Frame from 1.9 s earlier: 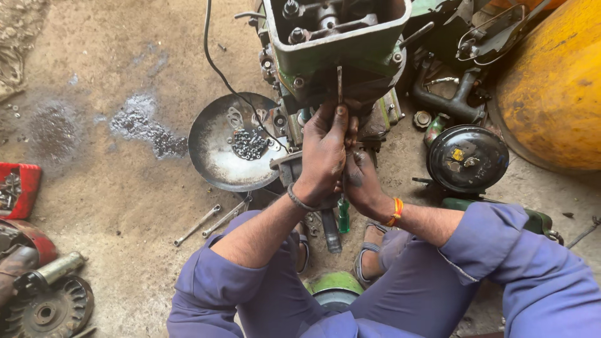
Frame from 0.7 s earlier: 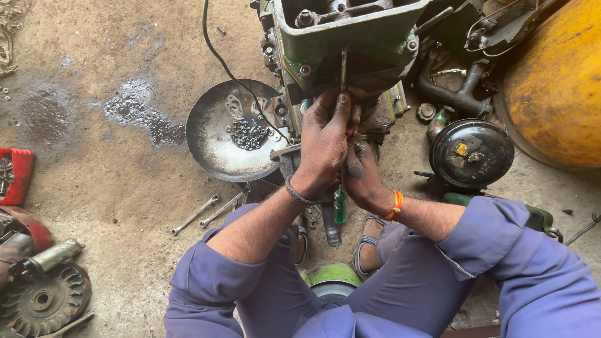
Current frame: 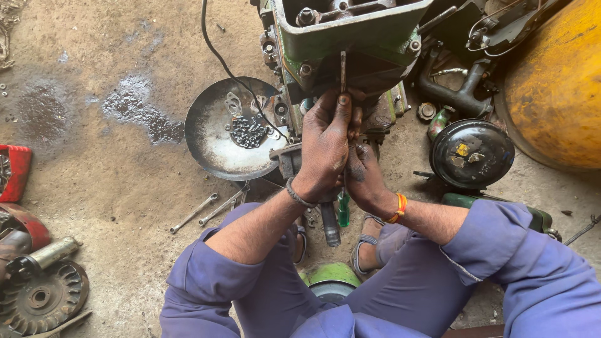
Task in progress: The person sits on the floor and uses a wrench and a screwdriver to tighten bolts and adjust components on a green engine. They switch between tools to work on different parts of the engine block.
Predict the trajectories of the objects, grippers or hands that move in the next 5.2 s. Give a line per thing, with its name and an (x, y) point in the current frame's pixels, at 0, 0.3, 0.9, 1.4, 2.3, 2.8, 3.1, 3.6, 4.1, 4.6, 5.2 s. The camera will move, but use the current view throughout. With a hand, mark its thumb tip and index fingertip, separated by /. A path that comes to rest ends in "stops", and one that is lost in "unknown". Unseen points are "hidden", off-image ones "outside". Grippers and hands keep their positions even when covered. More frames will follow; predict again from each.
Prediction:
right hand: (347, 141)/(334, 158) (346, 141)/(333, 156) (341, 144)/(330, 149) (340, 145)/(333, 144) (337, 144)/(326, 150) (338, 148)/(331, 144) (339, 146)/(331, 148) (336, 152)/(330, 142) (340, 150)/(331, 143) (337, 146)/(330, 138) (337, 144)/(329, 138)

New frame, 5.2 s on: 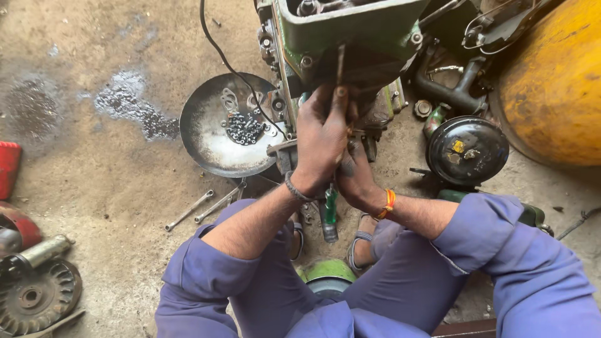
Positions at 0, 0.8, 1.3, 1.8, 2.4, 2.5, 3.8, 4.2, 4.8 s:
long green-handled screwdriver: (335, 136) (344, 134) (343, 138) (344, 136) (348, 137) (350, 138) (356, 131) (355, 128) (350, 131)
left hand: (345, 85)/(355, 96) (352, 92)/(363, 97) (352, 88)/(362, 96) (353, 88)/(364, 96) (356, 87)/(366, 97) (358, 90)/(369, 98) (363, 82)/(374, 91) (360, 80)/(374, 89) (356, 81)/(368, 90)
right hand: (336, 140)/(327, 134) (340, 142)/(330, 141) (342, 144)/(331, 149) (344, 145)/(337, 144) (347, 142)/(340, 151) (345, 143)/(337, 150) (353, 138)/(343, 139) stops

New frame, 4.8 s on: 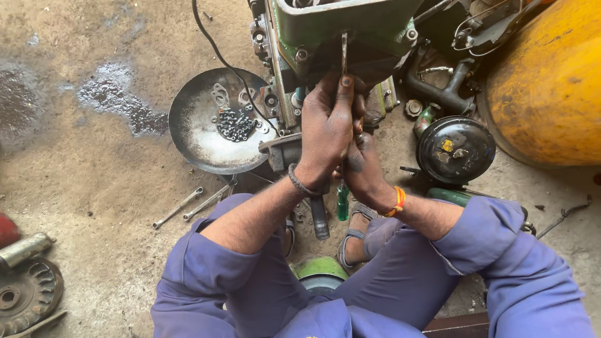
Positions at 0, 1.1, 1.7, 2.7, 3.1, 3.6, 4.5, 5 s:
long green-handled screwdriver: (344, 128) (341, 129) (339, 134) (340, 135) (340, 142) (339, 139) (342, 137) (433, 114)
left hand: (350, 77)/(362, 87) (347, 79)/(358, 91) (340, 78)/(351, 93) (346, 77)/(360, 86) (342, 77)/(354, 90) (349, 85)/(363, 89) (344, 80)/(355, 93) (387, 75)/(405, 79)
right hand: (347, 130)/(334, 136) (341, 136)/(332, 139) (342, 134)/(335, 148) (343, 134)/(337, 129) (342, 130)/(339, 148) (343, 135)/(335, 144) (344, 131)/(340, 147) (412, 103)/(416, 97)

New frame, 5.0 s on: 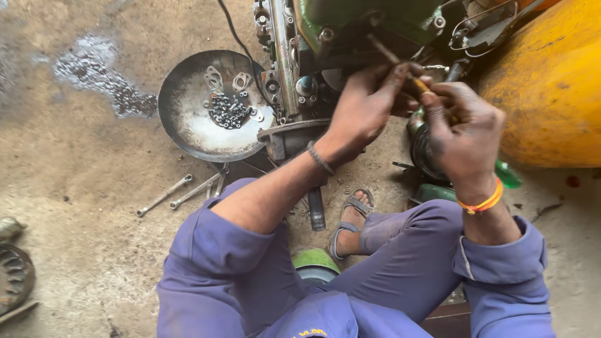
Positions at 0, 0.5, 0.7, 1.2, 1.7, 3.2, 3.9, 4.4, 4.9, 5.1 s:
long green-handled screwdriver: (443, 108) (470, 104) (470, 105) (471, 105) (463, 104) (456, 105) (466, 109) (449, 101) (462, 102) (456, 103)
left hand: (401, 66)/(417, 72) (421, 57)/(444, 60) (420, 55)/(443, 59) (422, 58)/(445, 64) (418, 58)/(440, 63) (408, 54)/(429, 61) (424, 58)/(446, 65) (407, 62)/(427, 66) (421, 57)/(441, 62) (410, 57)/(429, 61)
right hand: (423, 96)/(427, 91) (449, 85)/(454, 79) (447, 84)/(452, 78) (445, 86)/(451, 80) (443, 87)/(448, 83) (435, 86)/(438, 81) (445, 87)/(452, 84) (434, 87)/(440, 76) (443, 85)/(450, 78) (436, 85)/(442, 79)

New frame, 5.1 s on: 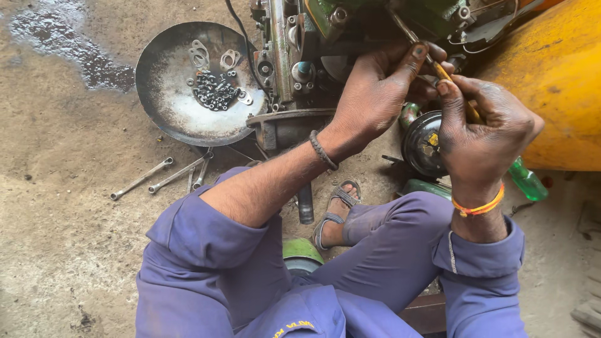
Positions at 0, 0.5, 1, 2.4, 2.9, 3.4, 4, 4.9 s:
left hand: (420, 50)/(438, 55) (412, 45)/(431, 51) (435, 48)/(455, 58) (427, 47)/(447, 54) (434, 48)/(454, 57) (432, 49)/(451, 57) (430, 49)/(450, 57) (443, 51)/(462, 59)
right hand: (446, 83)/(453, 77) (437, 78)/(442, 72) (450, 81)/(456, 75) (445, 83)/(452, 77) (453, 84)/(459, 80) (452, 86)/(459, 80) (451, 84)/(457, 80) (459, 85)/(466, 81)

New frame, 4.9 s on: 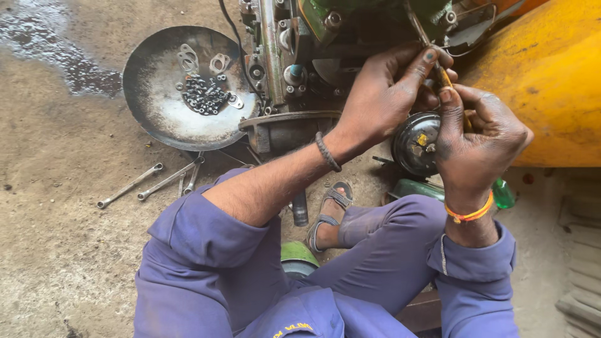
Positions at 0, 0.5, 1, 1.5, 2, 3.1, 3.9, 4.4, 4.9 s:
long green-handled screwdriver: (456, 103) (458, 100) (436, 109) (476, 104) (457, 107) (454, 104) (434, 103) (441, 97) (444, 100)
left hand: (431, 54)/(449, 61) (423, 51)/(445, 58) (402, 53)/(414, 65) (375, 31)/(364, 11) (362, 29)/outside (344, 55)/(341, 20) (318, 164)/(318, 160) (367, 123)/(363, 112) (374, 124)/(368, 113)
right hand: (447, 86)/(453, 83) (445, 87)/(454, 84) (418, 88)/(424, 86) (471, 88)/(468, 94) (449, 85)/(446, 92) (444, 82)/(443, 91) (421, 84)/(422, 87) (425, 80)/(427, 80) (430, 83)/(435, 84)

